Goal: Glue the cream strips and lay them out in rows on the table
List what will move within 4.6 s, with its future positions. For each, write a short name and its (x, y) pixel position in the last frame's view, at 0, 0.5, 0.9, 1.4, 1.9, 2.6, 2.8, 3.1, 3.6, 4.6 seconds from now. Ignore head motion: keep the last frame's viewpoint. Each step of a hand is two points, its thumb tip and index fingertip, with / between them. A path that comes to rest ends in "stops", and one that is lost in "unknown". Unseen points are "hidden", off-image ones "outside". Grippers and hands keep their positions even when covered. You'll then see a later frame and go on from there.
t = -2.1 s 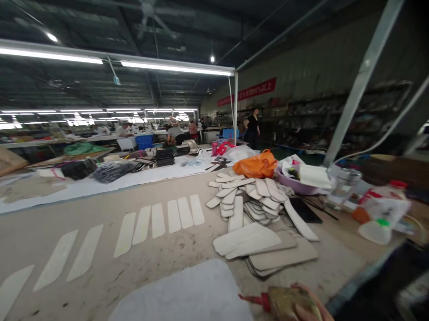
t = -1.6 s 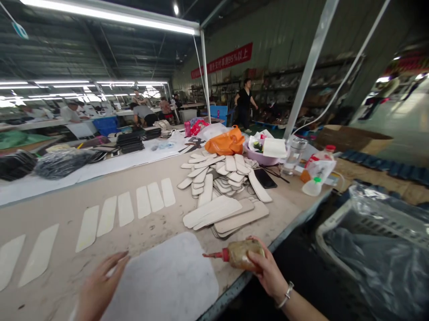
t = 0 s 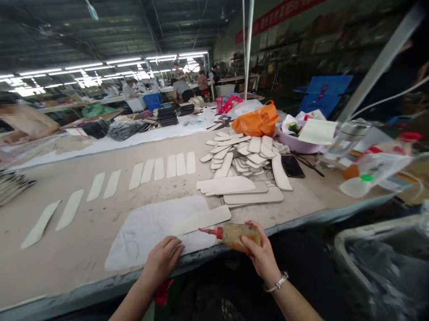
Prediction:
glue squeeze bottle with red nozzle: (239, 236) (214, 240) (189, 251) (214, 240) (235, 229) (190, 250) (191, 255) (210, 249) (243, 232) (242, 222)
cream strip: (200, 220) (185, 236) (185, 234) (187, 235) (186, 235) (184, 233) (184, 233) (188, 232) (191, 232) (192, 231)
left hand: (179, 246)/(181, 243) (165, 255)/(171, 252) (165, 258)/(169, 256) (165, 258)/(171, 256) (164, 258)/(171, 255) (163, 259)/(170, 256) (164, 260)/(170, 257) (165, 258)/(170, 256) (167, 257)/(171, 254) (167, 256)/(171, 251)
right hand: (245, 237)/(248, 224) (218, 242)/(225, 226) (193, 257)/(197, 240) (216, 244)/(222, 232) (236, 233)/(245, 223) (194, 254)/(198, 238) (196, 260)/(199, 243) (214, 254)/(218, 237) (243, 236)/(252, 225) (243, 226)/(252, 216)

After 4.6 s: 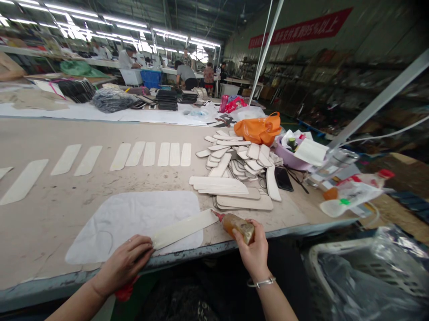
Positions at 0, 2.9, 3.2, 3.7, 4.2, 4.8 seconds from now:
glue squeeze bottle with red nozzle: (237, 227) (240, 229) (249, 233) (263, 233) (260, 233) (223, 242)
cream strip: (182, 229) outside stops
cream strip: hidden (216, 182) (216, 182) (220, 182) (213, 182) (185, 227)
left hand: (149, 253)/(153, 249) (81, 228)/(83, 225) (188, 212)/(189, 209) (198, 182)/(197, 185) (193, 187)/(189, 187) (148, 251)/(156, 243)
right hand: (237, 231)/(248, 222) (243, 229)/(244, 222) (257, 234)/(256, 225) (273, 234)/(269, 226) (270, 233)/(267, 225) (226, 243)/(232, 230)

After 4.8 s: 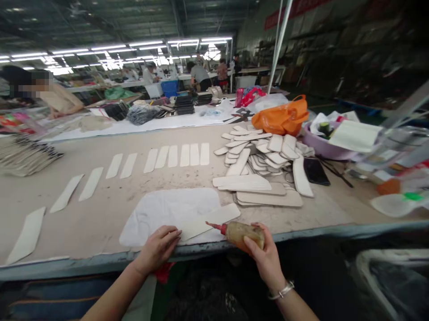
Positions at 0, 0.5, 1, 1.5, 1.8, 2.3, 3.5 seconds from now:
glue squeeze bottle with red nozzle: (243, 236) (206, 239) (228, 232) (258, 224) (225, 235) (207, 246) (231, 237)
right hand: (247, 237)/(253, 226) (208, 245)/(213, 230) (230, 238)/(236, 226) (258, 228)/(269, 220) (226, 240)/(234, 226) (211, 251)/(215, 236) (234, 243)/(239, 230)

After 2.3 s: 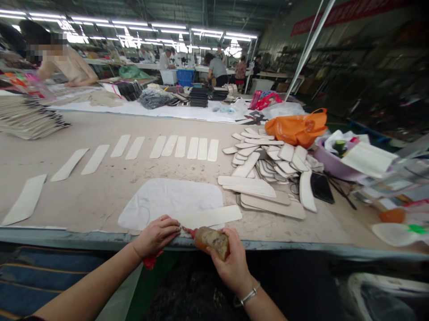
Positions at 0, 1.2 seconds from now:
glue squeeze bottle with red nozzle: (210, 242) (234, 237)
right hand: (213, 247)/(219, 233) (236, 243)/(244, 231)

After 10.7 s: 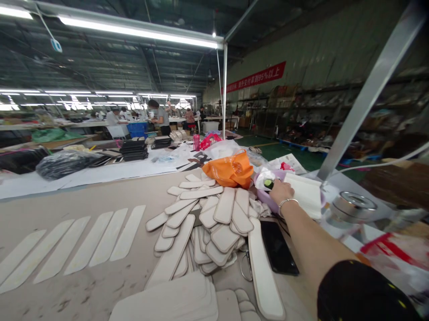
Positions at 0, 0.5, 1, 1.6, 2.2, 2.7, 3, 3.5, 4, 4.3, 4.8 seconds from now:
cream strip: (161, 299) (161, 299) (161, 299) (161, 299) (156, 300) (113, 317) outside outside outside outside outside
right hand: (273, 188)/(275, 184) (242, 278)/(246, 250) outside outside outside outside outside unknown

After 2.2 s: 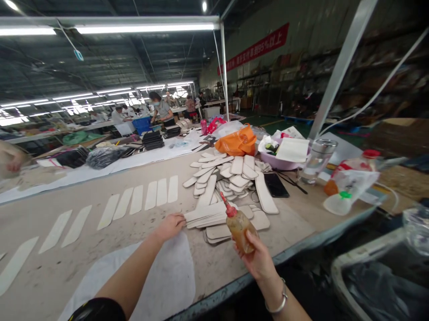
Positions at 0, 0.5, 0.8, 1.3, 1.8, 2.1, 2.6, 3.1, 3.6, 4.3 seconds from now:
glue squeeze bottle with red nozzle: (241, 229) (241, 229) (228, 244) (216, 265) (174, 312) (169, 313) (183, 307) (216, 275) (199, 296) outside
cream strip: (204, 212) (191, 205) (177, 264) (174, 276) (176, 281) (177, 277) (175, 281) (176, 281) (176, 279) (173, 276)
left hand: (185, 221)/(186, 224) (165, 228)/(165, 224) (139, 307)/(146, 303) outside/(145, 318) outside outside outside outside outside outside
right hand: (247, 232)/(245, 223) (247, 234)/(245, 225) (235, 246)/(236, 233) (217, 268)/(225, 251) (179, 320)/(181, 296) outside/(174, 298) (193, 313)/(185, 296) (220, 282)/(221, 268) (199, 303)/(205, 284) outside/(166, 317)

